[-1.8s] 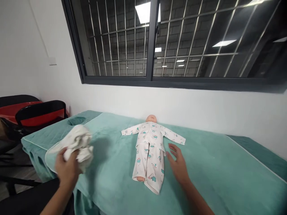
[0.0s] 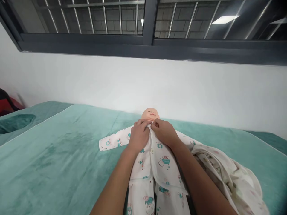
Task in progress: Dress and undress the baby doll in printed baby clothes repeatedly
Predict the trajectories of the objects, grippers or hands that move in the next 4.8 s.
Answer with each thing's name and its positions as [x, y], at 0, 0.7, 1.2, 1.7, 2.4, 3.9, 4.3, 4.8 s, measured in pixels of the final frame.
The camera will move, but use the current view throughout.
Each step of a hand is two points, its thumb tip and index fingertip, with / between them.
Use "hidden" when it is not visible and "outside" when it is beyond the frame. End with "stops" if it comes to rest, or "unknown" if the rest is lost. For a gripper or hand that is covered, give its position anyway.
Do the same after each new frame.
white baby shirt with teal print: [153, 150] [160, 161] [157, 160] [159, 161] [156, 160] [158, 167] stops
left hand: [146, 128]/[153, 123] [150, 137]/[157, 134] [151, 136]/[155, 137] [152, 136]/[155, 137] [151, 139]/[155, 137] [154, 148]/[156, 150] [154, 151]/[156, 151] [154, 152]/[157, 152]
right hand: [154, 125]/[157, 130] [166, 137]/[166, 139] [155, 140]/[157, 143] [158, 144]/[160, 148] [165, 140]/[164, 143] [157, 155]/[161, 161] [156, 151]/[158, 157] [157, 152]/[157, 156]

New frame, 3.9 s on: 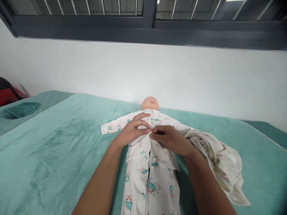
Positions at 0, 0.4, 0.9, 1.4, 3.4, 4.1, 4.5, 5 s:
white baby shirt with teal print: [150, 139] [150, 139] [150, 139] [151, 138] [174, 138] [173, 139] [175, 138] [169, 123]
left hand: [150, 130]/[152, 131] [150, 132]/[152, 132] [150, 133]/[152, 132] [149, 131]/[150, 131] [107, 123]/[102, 116] [131, 118]/[133, 113] [130, 117]/[131, 114] [128, 118]/[130, 114]
right hand: [152, 135]/[156, 140] [152, 132]/[153, 137] [153, 132]/[153, 137] [153, 129]/[155, 134] [195, 138]/[194, 132] [175, 118]/[172, 120] [167, 113]/[163, 111] [133, 120]/[132, 119]

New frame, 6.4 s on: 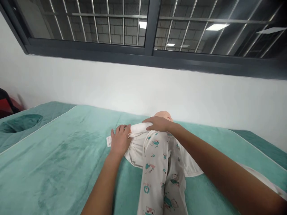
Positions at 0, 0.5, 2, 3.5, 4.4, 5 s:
baby doll: [161, 136] [159, 135] [147, 131] [147, 135] stops
white baby shirt with teal print: [135, 149] [134, 150] [177, 155] [180, 158] stops
white baby pants with teal print: [162, 173] [162, 173] [162, 173] [153, 174] [152, 191] [155, 210]
left hand: [128, 136]/[130, 127] [131, 133]/[131, 127] [175, 139]/[173, 136] [147, 132]/[143, 127] [144, 162]/[139, 147] [140, 174]/[135, 164]
right hand: [148, 128]/[142, 124] [144, 129]/[140, 123] [180, 134]/[177, 132] [161, 138]/[160, 133] [165, 146]/[168, 148] [168, 175]/[169, 173]

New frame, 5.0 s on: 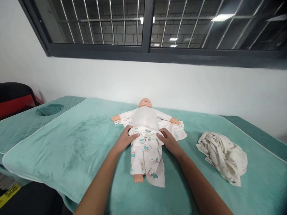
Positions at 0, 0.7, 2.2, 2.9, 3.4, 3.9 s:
baby doll: [145, 119] [145, 119] [145, 119] [145, 119] [146, 122] [127, 109]
white baby pants with teal print: [147, 154] [146, 160] [152, 198] [119, 147] [118, 155] [118, 155]
left hand: [137, 134]/[135, 130] [135, 172]/[134, 141] [135, 143]/[131, 141] [119, 131]/[117, 125] [140, 122]/[140, 124] [119, 106]/[124, 110]
right hand: [157, 135]/[158, 136] [159, 183]/[157, 148] [162, 144]/[166, 138] [138, 109]/[139, 108] [148, 105]/[153, 105] [127, 95]/[129, 98]

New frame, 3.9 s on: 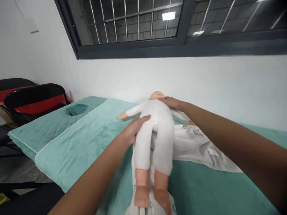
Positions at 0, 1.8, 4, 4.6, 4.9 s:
baby doll: [157, 117] [124, 117] stops
white baby shirt with teal print: [193, 145] [208, 186] hidden hidden hidden
white baby pants with teal print: [150, 194] outside hidden hidden hidden
left hand: [151, 116]/[154, 119] [212, 180]/[196, 147] [131, 152]/[131, 136] [185, 161]/[173, 149] [185, 161]/[173, 149]
right hand: [157, 100]/[157, 103] outside/[201, 172] outside outside outside

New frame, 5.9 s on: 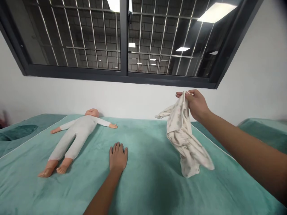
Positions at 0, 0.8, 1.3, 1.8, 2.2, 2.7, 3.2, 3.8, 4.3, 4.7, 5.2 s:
cream printed baby shirt: [184, 133] [142, 141] [143, 145] [130, 145] [126, 153] [110, 175] [138, 162] [142, 174] [145, 171] [138, 172] [134, 145]
cream printed baby pants: hidden [163, 146] [168, 152] [206, 170] [226, 208] stops
left hand: [126, 149]/[122, 145] [125, 150]/[125, 143] [129, 148]/[125, 141] [117, 104]/[117, 106] [124, 93]/[122, 105] [79, 93]/[75, 102] [124, 140]/[130, 136] [146, 138]/[149, 138] [135, 161]/[130, 155] [124, 147]/[124, 144] [103, 133]/[105, 132]
right hand: [184, 91]/[188, 94] [149, 154]/[146, 152] [159, 169]/[159, 170] [224, 126]/[224, 129] [175, 143]/[176, 142] [136, 131]/[136, 131] [152, 126]/[146, 121] [147, 139]/[144, 138] [156, 158]/[156, 153] [155, 149]/[158, 146] [165, 137]/[160, 136]

